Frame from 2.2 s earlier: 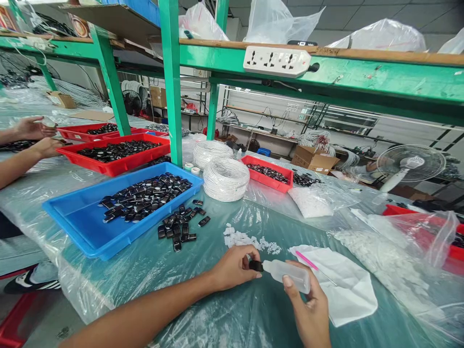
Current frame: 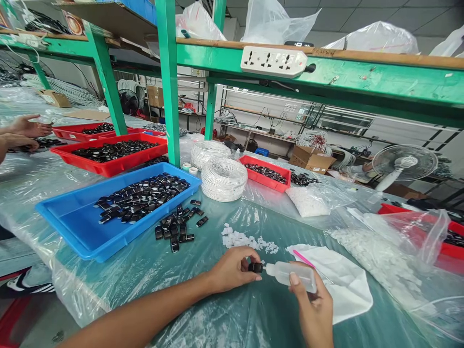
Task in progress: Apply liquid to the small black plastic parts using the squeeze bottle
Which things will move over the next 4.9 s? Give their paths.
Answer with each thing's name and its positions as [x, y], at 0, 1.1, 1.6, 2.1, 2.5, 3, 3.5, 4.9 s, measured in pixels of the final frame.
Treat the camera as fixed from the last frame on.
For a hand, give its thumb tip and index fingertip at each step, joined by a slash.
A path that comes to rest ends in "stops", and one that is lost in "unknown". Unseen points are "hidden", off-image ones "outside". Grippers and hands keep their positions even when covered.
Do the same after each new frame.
translucent squeeze bottle: [292, 276] [296, 271] [304, 258] [299, 261] stops
small black plastic part: [255, 267] [255, 265] [255, 267] [250, 251] [249, 247] [255, 262] [262, 270] [254, 252]
left hand: [264, 281]/[261, 268] [262, 277]/[262, 268] [263, 279]/[263, 271] [259, 258]/[257, 255] [251, 240]/[257, 248] [254, 244]/[266, 265] [268, 281]/[271, 286] [260, 257]/[261, 265]
right hand: [292, 272]/[292, 268] [306, 269]/[296, 266] [298, 262]/[305, 249] [291, 263]/[304, 249] [268, 275]/[258, 264] [273, 264]/[264, 256] [273, 271]/[266, 260] [276, 262]/[277, 248]

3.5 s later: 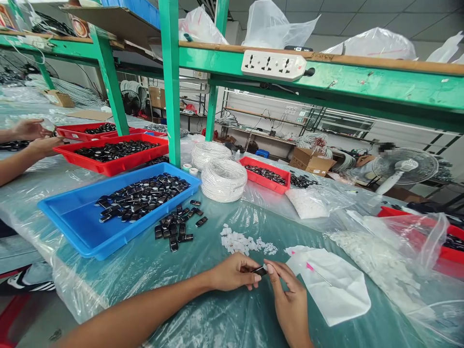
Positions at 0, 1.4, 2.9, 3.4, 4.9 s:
small black plastic part: [260, 271] [253, 252] [255, 257] [256, 260] [261, 276]
left hand: [265, 281]/[268, 286] [258, 257]/[259, 265] [259, 264]/[264, 264] [261, 266]/[266, 266] [266, 282]/[262, 291]
right hand: [270, 271]/[264, 261] [274, 263]/[276, 249] [276, 265]/[270, 263] [279, 268]/[274, 271] [271, 274]/[266, 270]

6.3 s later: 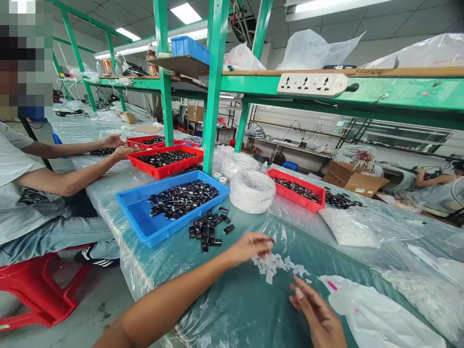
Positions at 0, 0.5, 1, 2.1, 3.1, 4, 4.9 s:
small black plastic part: hidden hidden hidden [271, 251] [245, 234] hidden hidden
small black plastic part: hidden hidden hidden hidden hidden [243, 220] [234, 234]
left hand: [274, 244]/[276, 247] [225, 195]/[224, 189] [223, 220]/[225, 214] [275, 259]/[281, 245] [246, 237]/[253, 233] [245, 216]/[246, 221] [236, 223]/[232, 225]
right hand: [298, 289]/[294, 279] [290, 296]/[281, 291] [287, 300]/[276, 293] [289, 304]/[277, 297] [286, 306]/[276, 297] [286, 309]/[277, 301] [283, 309]/[275, 302]

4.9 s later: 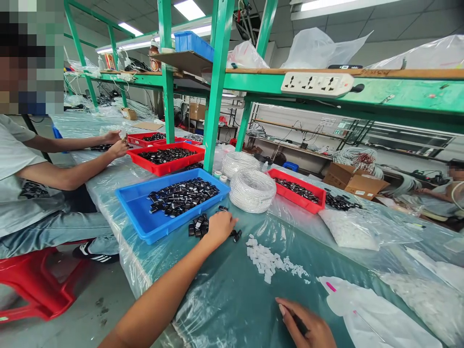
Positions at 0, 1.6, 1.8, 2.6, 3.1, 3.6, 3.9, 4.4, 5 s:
small black plastic part: hidden hidden hidden [246, 212] [253, 219] [261, 234] [264, 236] [275, 257] [278, 275]
left hand: [236, 221]/[232, 224] [220, 208]/[223, 207] [217, 213]/[223, 203] [245, 211]/[247, 211] [256, 225]/[258, 219] [264, 231]/[264, 231] [263, 229]/[265, 233] [283, 265]/[276, 257] [288, 286]/[286, 279]
right hand: [282, 309]/[274, 302] [282, 310]/[274, 302] [283, 310]/[274, 302] [282, 309]/[274, 301] [283, 309]/[273, 302] [335, 300]/[333, 283] [340, 289]/[376, 282] [331, 293]/[342, 293] [340, 296]/[331, 297]

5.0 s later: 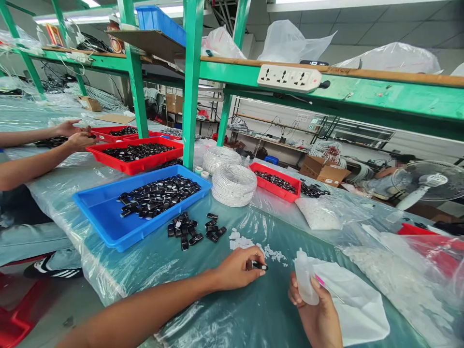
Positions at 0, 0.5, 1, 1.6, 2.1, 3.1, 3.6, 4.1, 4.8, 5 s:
translucent squeeze bottle: [306, 277] [294, 277] [294, 281] [292, 283] [293, 284] [295, 286] [291, 281] [292, 280] [293, 282] [294, 284]
left hand: [266, 274]/[265, 267] [271, 282]/[270, 274] [269, 286]/[269, 275] [267, 286]/[268, 276] [268, 288]/[267, 274] [265, 278]/[268, 271] [264, 281]/[266, 272] [266, 281]/[268, 272] stops
right hand: [310, 275]/[303, 277] [306, 272]/[299, 281] [297, 277]/[295, 272] [294, 280]/[294, 274] [294, 279]/[295, 275] [291, 285]/[295, 277] [294, 278]/[293, 272] [296, 278]/[293, 270] [295, 280]/[294, 272] [293, 282]/[295, 273]

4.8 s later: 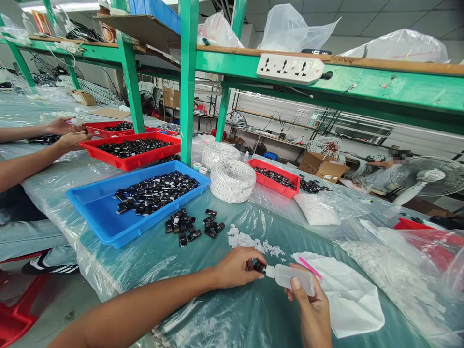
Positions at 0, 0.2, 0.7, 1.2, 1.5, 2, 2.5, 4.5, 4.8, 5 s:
translucent squeeze bottle: [291, 277] [292, 279] [298, 277] [301, 264] [302, 269] [294, 276] [292, 277] [297, 268] stops
right hand: [293, 275]/[293, 267] [291, 278]/[293, 269] [304, 276]/[298, 264] [294, 268]/[303, 257] [303, 270]/[301, 258] [296, 273]/[293, 268] [292, 274]/[290, 269] unknown

